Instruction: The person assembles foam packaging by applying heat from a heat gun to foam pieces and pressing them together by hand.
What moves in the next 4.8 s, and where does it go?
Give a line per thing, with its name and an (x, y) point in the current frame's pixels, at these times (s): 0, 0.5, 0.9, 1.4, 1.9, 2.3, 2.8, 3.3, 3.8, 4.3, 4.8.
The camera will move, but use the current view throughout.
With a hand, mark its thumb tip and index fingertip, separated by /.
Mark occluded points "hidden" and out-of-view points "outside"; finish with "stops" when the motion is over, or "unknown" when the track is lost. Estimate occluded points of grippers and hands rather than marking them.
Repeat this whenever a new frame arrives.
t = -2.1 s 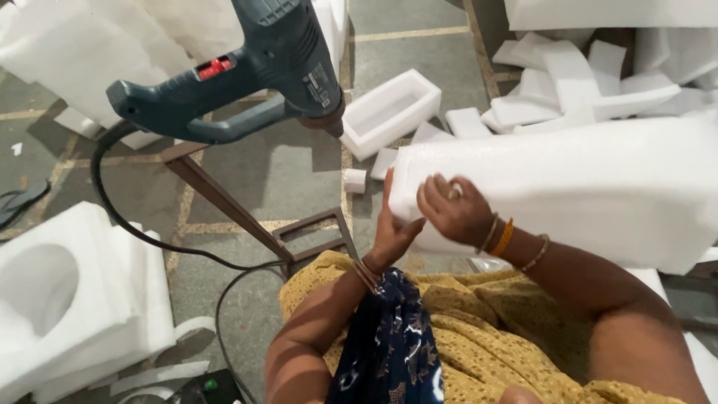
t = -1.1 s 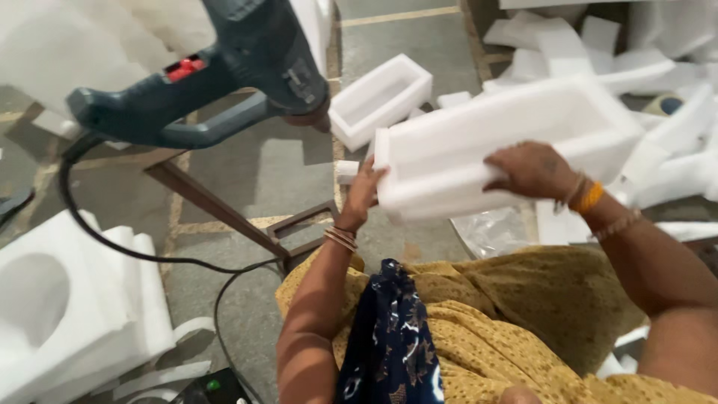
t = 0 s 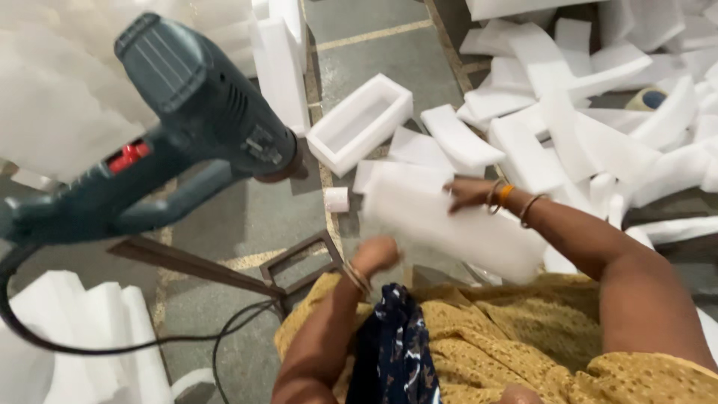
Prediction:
long white foam box: (451, 219) (329, 4) hidden hidden hidden hidden hidden hidden hidden hidden hidden
white foam sheet: (368, 176) (368, 176) (368, 176) (395, 171) (444, 104) (455, 123) (509, 138) (467, 245) (401, 295) (350, 304) (355, 343)
white foam sheet: (460, 138) (460, 138) (460, 138) (460, 138) (460, 138) (460, 138) (426, 170) (364, 265) outside (318, 350) (329, 357)
left hand: (403, 252)/(391, 256) (396, 257)/(391, 243) (396, 258)/(395, 239) (382, 256)/(383, 236) (386, 258)/(388, 236) (394, 262)/(392, 238) (395, 266)/(382, 240) (342, 285)/(336, 252) (208, 388)/(202, 339) (284, 314)/(272, 293) (298, 322)/(293, 285)
right hand: (449, 213)/(443, 194) (424, 7)/(421, 17) (428, 159)/(437, 142) (410, 196)/(417, 168) (442, 145)/(451, 138) (453, 139)/(460, 143) (533, 139)/(519, 143) (536, 254)/(512, 228) (408, 285)/(391, 268) (366, 298)/(356, 271) (356, 275)/(344, 244)

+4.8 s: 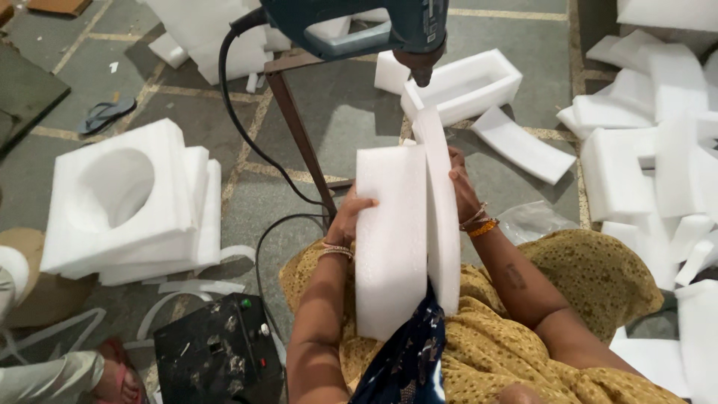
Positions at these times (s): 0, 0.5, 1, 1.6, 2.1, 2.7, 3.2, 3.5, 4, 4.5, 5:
white foam sheet: (441, 208) (447, 214) (447, 204) (488, 210) (490, 211) (476, 210) (474, 194) (472, 156) (470, 159) (465, 202) (444, 162)
white foam sheet: (392, 238) (400, 225) (403, 211) (442, 214) (441, 213) (428, 212) (426, 198) (420, 160) (420, 159) (418, 197) (411, 186)
left hand: (375, 201)/(375, 174) (387, 180)/(379, 158) (393, 161)/(385, 148) (426, 165)/(421, 151) (419, 174)/(404, 153) (407, 178)/(386, 151) (400, 167)/(386, 148) (392, 124)/(381, 108) (395, 131)/(379, 111) (396, 173)/(374, 149) (373, 162)/(363, 157)
right hand: (447, 169)/(439, 146) (443, 167)/(433, 149) (432, 154)/(422, 156) (473, 154)/(453, 158) (469, 148)/(458, 134) (454, 149)/(439, 138) (446, 141)/(435, 127) (436, 101)/(428, 84) (441, 99)/(431, 75) (437, 147)/(429, 118) (463, 150)/(448, 144)

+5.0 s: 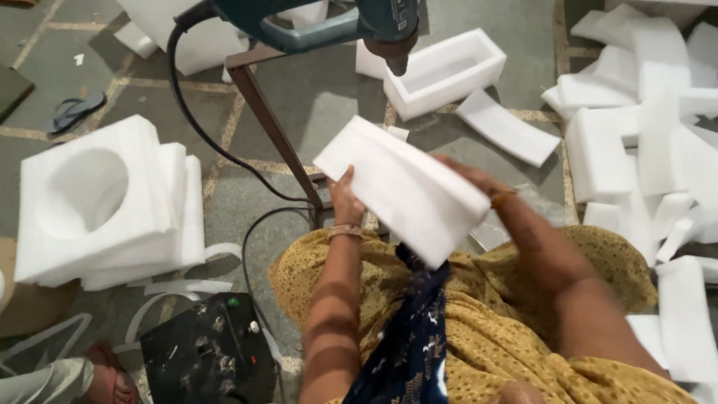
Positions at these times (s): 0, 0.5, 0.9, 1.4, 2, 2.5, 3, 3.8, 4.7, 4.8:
white foam sheet: (426, 168) (440, 128) (467, 125) (415, 214) (408, 204) (406, 170) (397, 135) (430, 190) (410, 179) (407, 174)
white foam sheet: (393, 196) (457, 151) (507, 140) (458, 209) (449, 197) (444, 169) (430, 114) (470, 184) (449, 178) (447, 173)
left hand: (355, 169)/(345, 163) (412, 182)/(419, 178) (463, 216)/(465, 216) (425, 171)/(411, 135) (401, 145)/(398, 129) (393, 118)/(390, 99) (381, 66)/(361, 48) (420, 120)/(425, 107) (412, 144)/(412, 121) (408, 139)/(409, 117)
right hand: (445, 156)/(431, 148) (505, 169)/(502, 171) (538, 125)/(560, 107) (474, 172)/(469, 148) (458, 154)/(450, 138) (451, 127)/(445, 112) (442, 81)/(437, 62) (481, 133)/(477, 116) (475, 146)/(450, 147) (472, 141)/(446, 141)

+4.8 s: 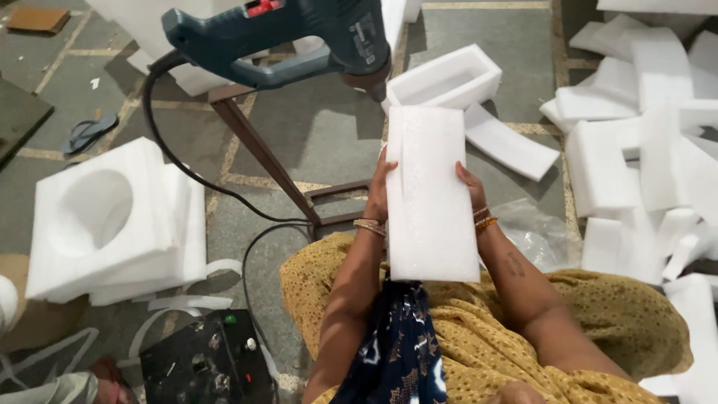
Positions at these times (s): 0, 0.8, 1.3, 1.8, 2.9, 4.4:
white foam sheet: (396, 196) (388, 161) (413, 211) (423, 198) (373, 172) (440, 260)
white foam sheet: (435, 194) (434, 149) (464, 204) (470, 190) (434, 196) (479, 232)
white foam sheet: (508, 144) (508, 144) (508, 144) (508, 144) (508, 144) (544, 171)
left hand: (393, 164)/(396, 141) (380, 121)/(377, 95) (413, 168)/(408, 146) (430, 141)/(412, 104) (422, 190)/(404, 171) (405, 160)/(409, 147)
right hand: (459, 162)/(434, 162) (454, 111)/(441, 115) (479, 172)/(486, 148) (494, 190)/(491, 154) (518, 156)/(521, 156) (609, 240)/(619, 209)

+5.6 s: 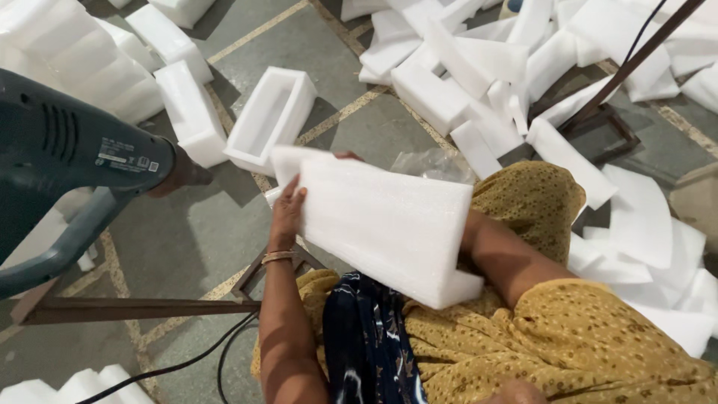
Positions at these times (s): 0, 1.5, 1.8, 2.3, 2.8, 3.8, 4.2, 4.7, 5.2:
white foam sheet: (454, 288) (353, 310) (355, 308) (357, 303) (349, 304) (346, 293) (342, 291) (335, 293) (289, 261)
white foam sheet: (381, 224) (379, 259) (377, 257) (377, 256) (370, 261) (357, 247) (355, 248) (346, 245) (297, 218)
white foam sheet: (294, 160) (387, 200) (393, 177) (380, 201) (379, 207) (359, 178) (366, 188) (361, 185) (327, 159)
left hand: (306, 192)/(305, 179) (285, 239)/(262, 215) (278, 243)/(256, 218) (280, 239)/(257, 215) (275, 247)/(254, 222) (261, 239)/(237, 216) (260, 236)/(236, 214) (247, 235)/(225, 214) (193, 211)/(170, 195)
right hand: (377, 175)/(370, 151) (323, 198)/(306, 177) (322, 184)/(313, 170) (308, 221)/(293, 200) (293, 202)/(288, 196) (270, 180)/(274, 181) (276, 186)/(273, 187) (268, 178)/(271, 176) (221, 155)/(226, 152)

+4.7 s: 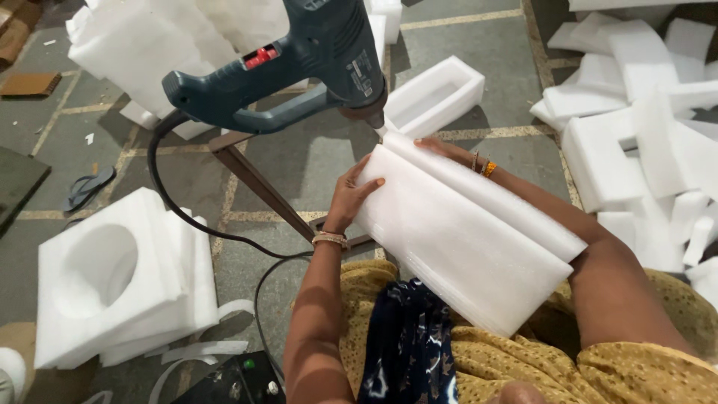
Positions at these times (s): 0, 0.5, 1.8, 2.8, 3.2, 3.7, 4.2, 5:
white foam sheet: (426, 273) (402, 223) (475, 268) (595, 127) (568, 183) (518, 197) (484, 151) (520, 208)
white foam sheet: (460, 238) (430, 191) (522, 237) (546, 122) (518, 198) (475, 211) (448, 170) (479, 222)
white foam sheet: (488, 194) (466, 153) (588, 227) (492, 109) (455, 224) (423, 237) (401, 196) (424, 248)
left hand: (384, 181)/(373, 155) (354, 139)/(341, 117) (452, 159)/(447, 131) (516, 210)/(493, 197) (425, 169)/(411, 150) (390, 167)/(386, 150) (353, 121)/(356, 106) (373, 158)/(395, 158)
right hand: (416, 144)/(414, 144) (387, 105)/(387, 104) (535, 128)/(517, 103) (578, 152)/(586, 125) (561, 202)/(558, 161) (513, 183)/(503, 163) (470, 138)/(457, 146) (500, 200)/(495, 169)

